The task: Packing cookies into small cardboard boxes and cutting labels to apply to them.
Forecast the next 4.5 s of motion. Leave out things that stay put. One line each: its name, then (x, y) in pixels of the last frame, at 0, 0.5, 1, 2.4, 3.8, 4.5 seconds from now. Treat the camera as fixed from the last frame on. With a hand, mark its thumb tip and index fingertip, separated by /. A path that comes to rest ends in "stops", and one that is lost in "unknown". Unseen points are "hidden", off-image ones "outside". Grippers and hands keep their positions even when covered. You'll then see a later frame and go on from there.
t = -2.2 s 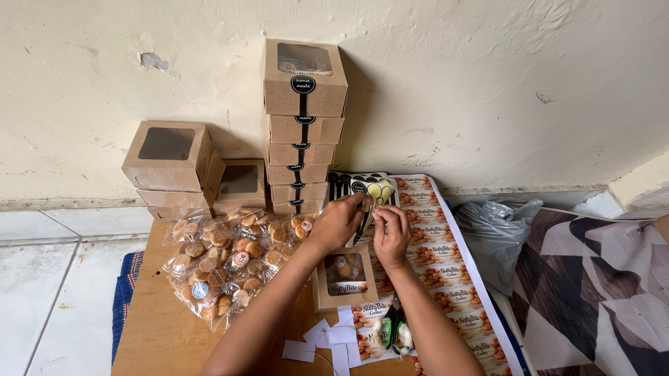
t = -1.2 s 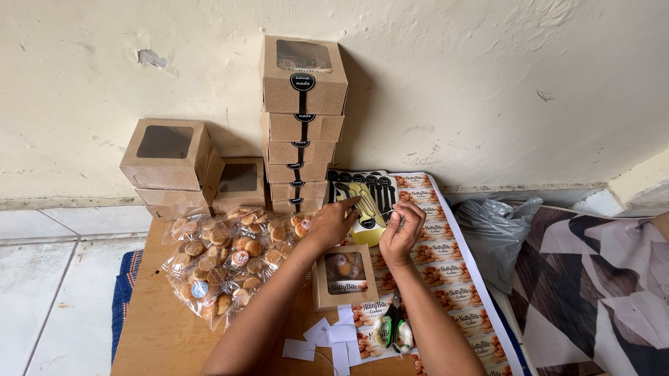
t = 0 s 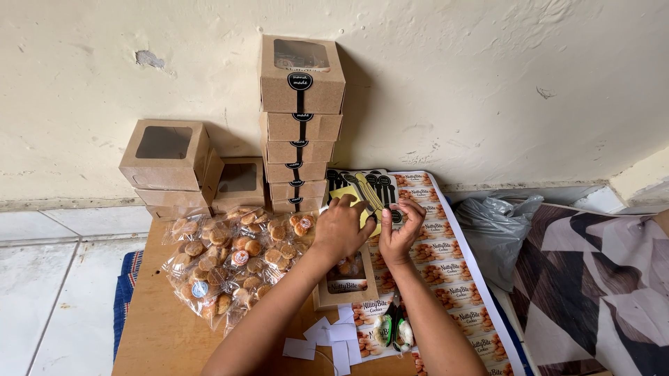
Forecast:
yellow-backed sticker sheet: (358, 207) (361, 216) (368, 229) stops
black handmade seal sticker: (389, 214) (379, 205) (375, 206) (389, 219) (354, 331) (347, 329)
left hand: (369, 221)/(366, 207) (357, 207)/(357, 204) (351, 202)/(355, 197) (359, 217)/(361, 215) (342, 305)/(348, 300) (344, 297)/(354, 288)
right hand: (388, 207)/(399, 207) (391, 211)/(400, 208) (381, 213)/(396, 209) (410, 224)/(417, 222) outside/(362, 352) outside/(350, 360)

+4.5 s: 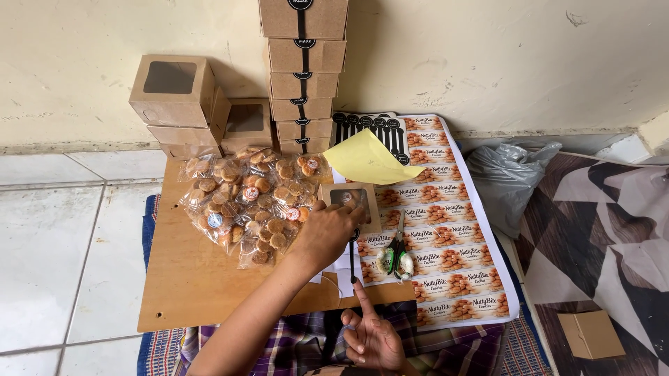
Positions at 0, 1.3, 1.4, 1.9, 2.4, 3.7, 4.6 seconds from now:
black handmade seal sticker: (351, 254) (350, 251) (350, 253) (364, 260) (372, 258) (360, 254) (380, 277)
labelled kraft box of cookies: (351, 207) (352, 211) (354, 215) (360, 226) (365, 222) (342, 223) (374, 249)
left hand: (348, 224)/(358, 217) (353, 209)/(316, 182) (358, 211)/(319, 185) (362, 228)/(325, 201) (357, 227)/(334, 196) (324, 231)/(317, 207) (349, 254)/(349, 230)
right hand: (372, 322)/(354, 283) (368, 319)/(353, 283) (367, 319)/(354, 282) (367, 323)/(362, 281) (380, 306)/(378, 255) (386, 287)/(381, 272) (385, 291)/(388, 280)

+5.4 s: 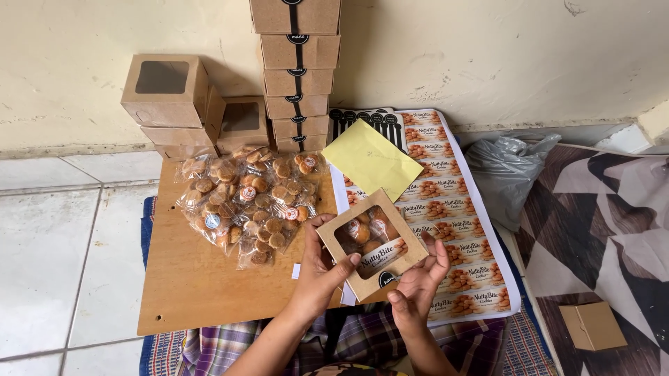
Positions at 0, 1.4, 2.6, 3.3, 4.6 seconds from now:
black handmade seal sticker: (388, 281) (378, 266) (376, 267) (380, 273) (371, 280)
labelled kraft box of cookies: (372, 244) (355, 237) (350, 236) (358, 244) (351, 252)
left hand: (357, 259)/(336, 218) (344, 253)/(319, 215) (342, 256)/(316, 220) (350, 262)/(325, 220) (335, 262)/(310, 220)
right hand: (392, 290)/(440, 239) (380, 262)/(398, 231) (383, 262)/(391, 260) (387, 259)/(402, 234) (382, 275)/(386, 230)

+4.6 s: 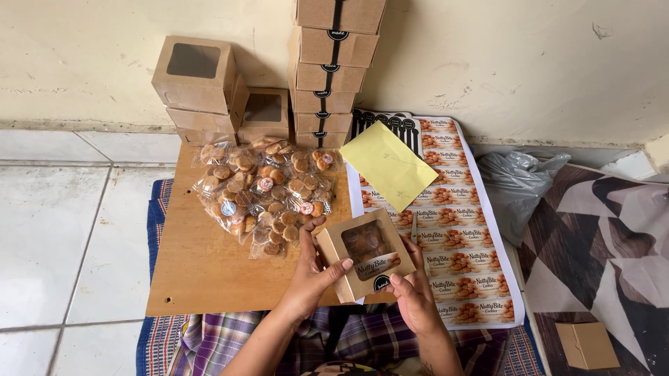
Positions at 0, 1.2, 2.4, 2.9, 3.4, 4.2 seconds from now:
black handmade seal sticker: (383, 284) (359, 256) (373, 259) stops
labelled kraft box of cookies: (364, 255) (347, 229) (360, 233) stops
left hand: (349, 263)/(325, 220) (246, 136)/(164, 104) (288, 158)/(277, 159) (266, 146)/(288, 122) (276, 150)/(291, 134) (274, 137)/(287, 127)
right hand: (394, 280)/(398, 236) (372, 251)/(377, 215) (385, 258)/(395, 222) stops

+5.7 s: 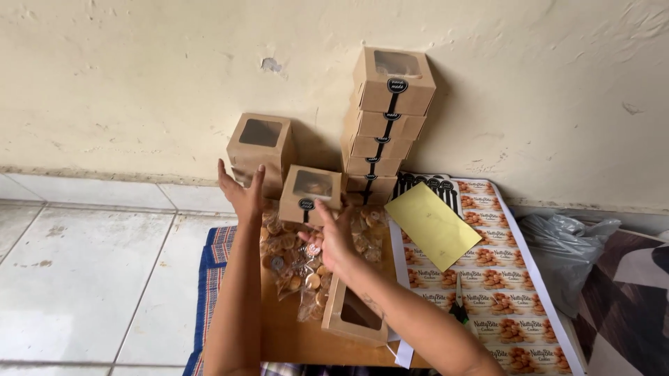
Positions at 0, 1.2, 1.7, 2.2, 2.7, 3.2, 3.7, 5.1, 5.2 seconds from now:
black handmade seal sticker: (306, 207) (313, 177) (311, 183) (311, 183) (311, 183) (311, 183) hidden hidden hidden
labelled kraft box of cookies: (310, 195) (311, 152) (317, 158) (312, 146) stops
pair of sealed kraft cookie boxes: (392, 94) (392, 94) (392, 94) (392, 94) (389, 94) (401, 84) (325, 139) (318, 144) (317, 145)
left hand: (265, 169)/(222, 160) (226, 142)/(231, 155) (227, 144)/(233, 155) (255, 151)/(215, 130) (289, 174)/(260, 130) (275, 169)/(257, 135) (265, 169)/(251, 132) (273, 170)/(252, 131) (275, 165)/(252, 131)
right hand: (318, 196)/(336, 201) (320, 186)/(344, 177) (314, 189)/(330, 184) (314, 192)/(319, 193) (348, 116)/(427, 69) (362, 102)/(422, 74) (297, 163)/(352, 128) (302, 166)/(304, 126) (313, 160)/(306, 127)

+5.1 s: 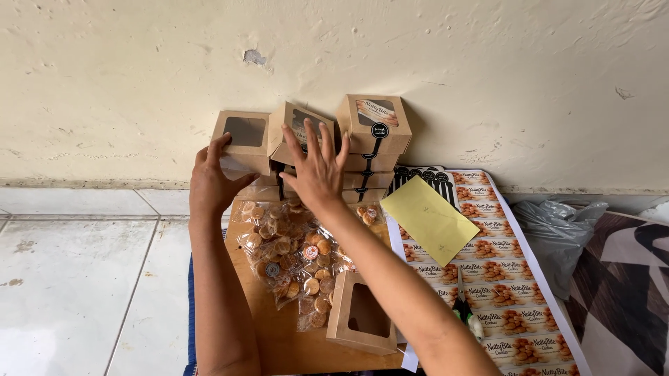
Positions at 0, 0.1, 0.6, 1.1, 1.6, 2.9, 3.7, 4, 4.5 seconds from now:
yellow-backed sticker sheet: (430, 219) (430, 219) (430, 219) (430, 219) (430, 219) (458, 169) (447, 201) stops
empty kraft window box: (362, 312) (362, 312) (362, 312) (362, 312) (362, 312) (372, 315) (404, 301) (426, 287) (419, 285)
left hand: (255, 176)/(228, 135) (258, 171)/(228, 135) (252, 164)/(226, 136) (251, 164)/(217, 126) (253, 163)/(195, 114) (353, 362)/(347, 272) (391, 339)/(370, 264) (418, 331)/(381, 250) (423, 323)/(376, 266)
right hand: (287, 168)/(286, 126) (299, 162)/(289, 127) (303, 171)/(298, 156) (305, 198)/(306, 195) (326, 233)/(325, 223) (481, 183)/(484, 177) (440, 353)/(418, 255) (435, 324)/(429, 254) (448, 314)/(434, 248)

